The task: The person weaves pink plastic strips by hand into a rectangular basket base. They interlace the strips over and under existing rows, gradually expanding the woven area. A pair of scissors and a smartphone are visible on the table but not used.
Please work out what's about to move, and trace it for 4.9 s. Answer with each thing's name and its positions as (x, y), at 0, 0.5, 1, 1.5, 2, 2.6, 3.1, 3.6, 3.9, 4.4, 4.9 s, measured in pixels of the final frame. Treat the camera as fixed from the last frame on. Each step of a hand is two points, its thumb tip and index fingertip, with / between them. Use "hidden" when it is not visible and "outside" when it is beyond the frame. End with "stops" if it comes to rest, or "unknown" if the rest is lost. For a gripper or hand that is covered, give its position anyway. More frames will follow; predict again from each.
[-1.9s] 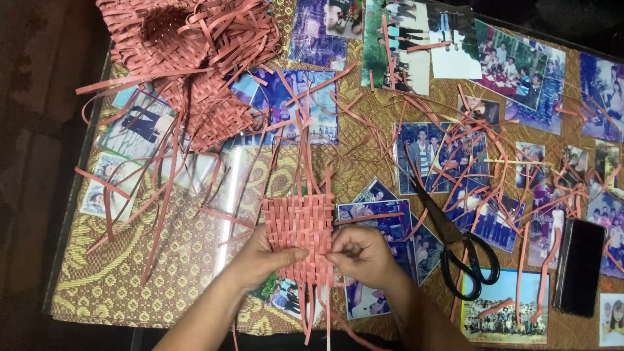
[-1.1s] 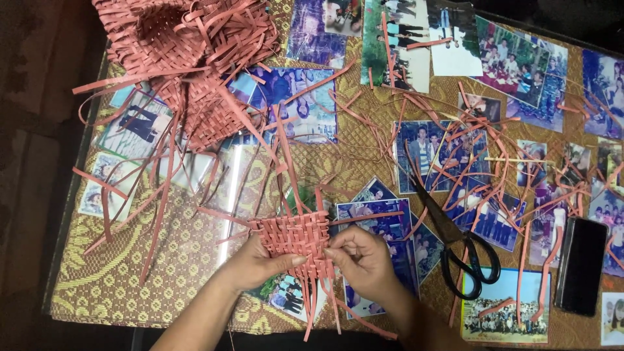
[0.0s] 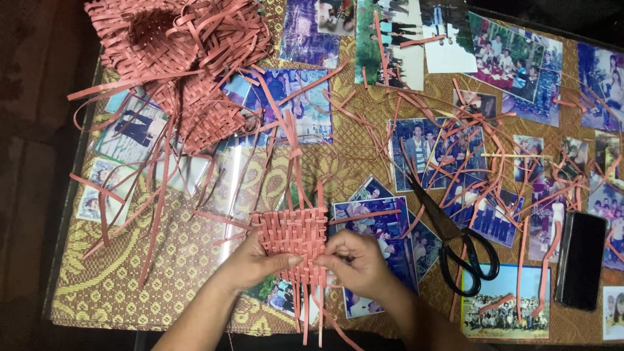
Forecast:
left hand: (298, 260)/(289, 222) (295, 261)/(291, 221) (305, 264)/(309, 251) (301, 263)/(303, 226) (304, 267)/(310, 249) (304, 265)/(310, 262) (305, 270)/(311, 268) (304, 263)/(310, 248) (303, 264)/(308, 244) (301, 263)/(306, 235) (304, 263)/(309, 244)
right hand: (317, 260)/(328, 262) (331, 264)/(323, 260) (326, 265)/(326, 269) (325, 274)/(321, 272) (327, 265)/(327, 270) (327, 262)/(334, 274) (323, 272)/(331, 277) (329, 262)/(328, 263) (329, 261)/(329, 262) (325, 252)/(328, 259) (328, 258)/(330, 263)

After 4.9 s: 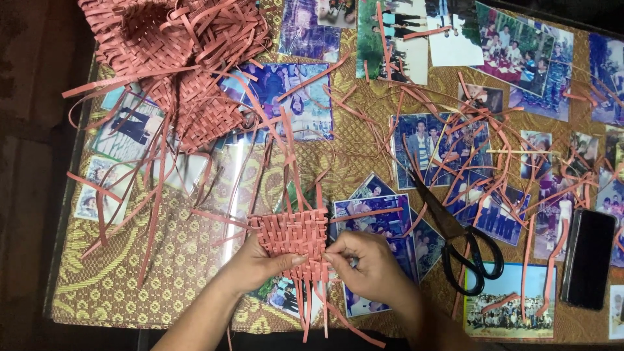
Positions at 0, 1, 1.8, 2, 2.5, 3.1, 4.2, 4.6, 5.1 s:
pink woven rectangular basket base: (293, 243) (297, 249) (296, 255) (296, 256) (298, 248) (298, 240) (299, 235) (294, 233) (290, 229)
left hand: (304, 261)/(310, 241) (307, 266)/(313, 255) (305, 275)/(311, 264) (304, 274)/(312, 263) (304, 266)/(305, 242) (307, 256)/(265, 221) (311, 249)/(315, 238) (306, 250)/(285, 226) (301, 246)/(292, 216)
right hand: (328, 256)/(331, 262) (345, 267)/(344, 276) (324, 280)/(332, 275) (325, 279)/(331, 281) (320, 265)/(328, 270) (335, 259)/(325, 256) (327, 244)/(327, 251) (323, 255)/(323, 249) (340, 234)/(330, 238)

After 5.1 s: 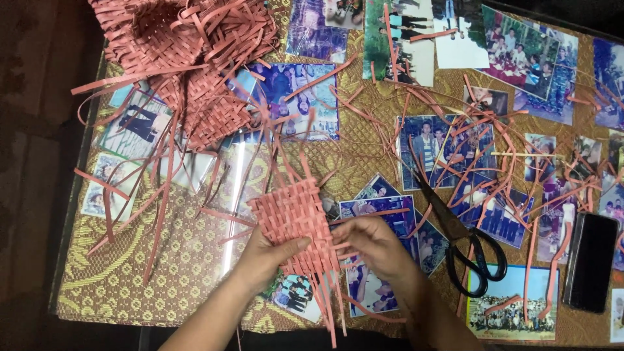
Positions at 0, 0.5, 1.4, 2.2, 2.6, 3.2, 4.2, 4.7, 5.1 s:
pink woven rectangular basket base: (295, 228) (296, 221) (256, 207) (322, 232) (316, 225) (312, 227) (316, 227) (317, 232) (318, 235)
left hand: (307, 245)/(297, 216) (306, 247)/(299, 225) (278, 222)/(276, 210) (273, 202)/(283, 178) (312, 215)/(305, 197) (310, 211)/(303, 194) (318, 209)/(309, 191) (317, 210)/(308, 192) (320, 215)/(309, 196)
right hand: (345, 233)/(335, 238) (345, 235)/(341, 232) (390, 275)/(387, 262) (355, 217)/(352, 210) (359, 216)/(353, 205) (342, 213)/(342, 207) (335, 212)/(340, 211) (344, 218)/(338, 213) (348, 218)/(341, 213)

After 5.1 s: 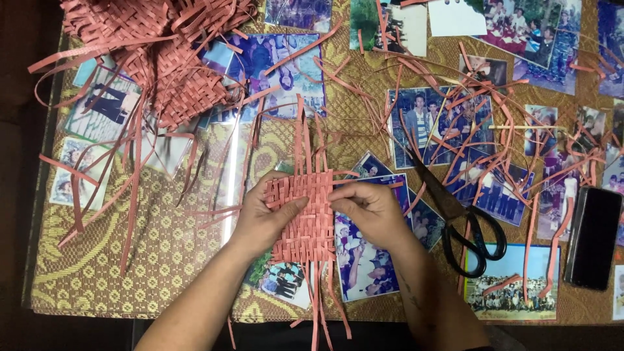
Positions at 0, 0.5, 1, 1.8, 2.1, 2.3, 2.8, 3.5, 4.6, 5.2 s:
pink woven rectangular basket base: (301, 217) (301, 215) (302, 221) (299, 233) (298, 233) (298, 229) (301, 227) (299, 232) stops
left hand: (302, 196)/(291, 176) (302, 198)/(292, 176) (302, 197)/(293, 177) (297, 217)/(292, 200) (296, 219)/(291, 206) (300, 214)/(298, 198) (303, 211)/(299, 199) (304, 221)/(302, 201) (300, 211)/(294, 195) (302, 214)/(296, 200)
right hand: (334, 199)/(327, 193) (330, 192)/(328, 187) (330, 201)/(331, 197) (330, 216)/(335, 214) (333, 218)/(333, 215) (333, 214)/(332, 212) (335, 210)/(331, 209) (328, 216)/(329, 223) (329, 216)/(321, 213) (327, 217)/(330, 222)

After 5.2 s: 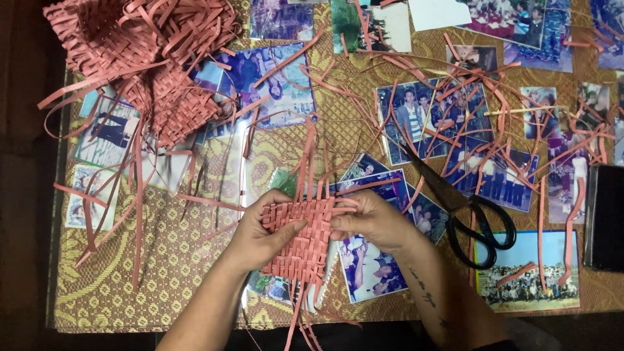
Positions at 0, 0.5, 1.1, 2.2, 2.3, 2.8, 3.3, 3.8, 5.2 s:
left hand: (302, 219)/(295, 206) (304, 218)/(299, 206) (303, 218)/(296, 206) (299, 213)/(288, 196) (300, 214)/(288, 197) (307, 214)/(297, 198) (309, 224)/(301, 208) (311, 239)/(302, 226) (307, 221)/(302, 216)
right hand: (329, 220)/(332, 225) (328, 218)/(333, 224) (327, 218)/(333, 222) (331, 209)/(333, 215) (332, 210)/(331, 215) (323, 211)/(328, 212) (318, 222)/(321, 219) (328, 229)/(345, 234) (322, 208)/(323, 207)

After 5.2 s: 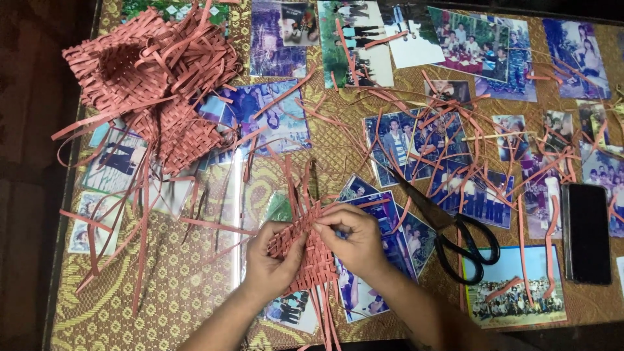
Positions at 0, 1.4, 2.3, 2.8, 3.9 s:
pink woven rectangular basket base: (302, 252) (295, 255) (297, 263) stops
left hand: (303, 239)/(298, 235) (295, 241)/(285, 228) (300, 247)/(287, 248) (303, 252)/(293, 253) (300, 243)/(286, 243)
right hand: (316, 227)/(318, 226) (327, 235)/(323, 235) (323, 247)/(322, 245) (322, 245)/(328, 250) (326, 238)/(331, 245)

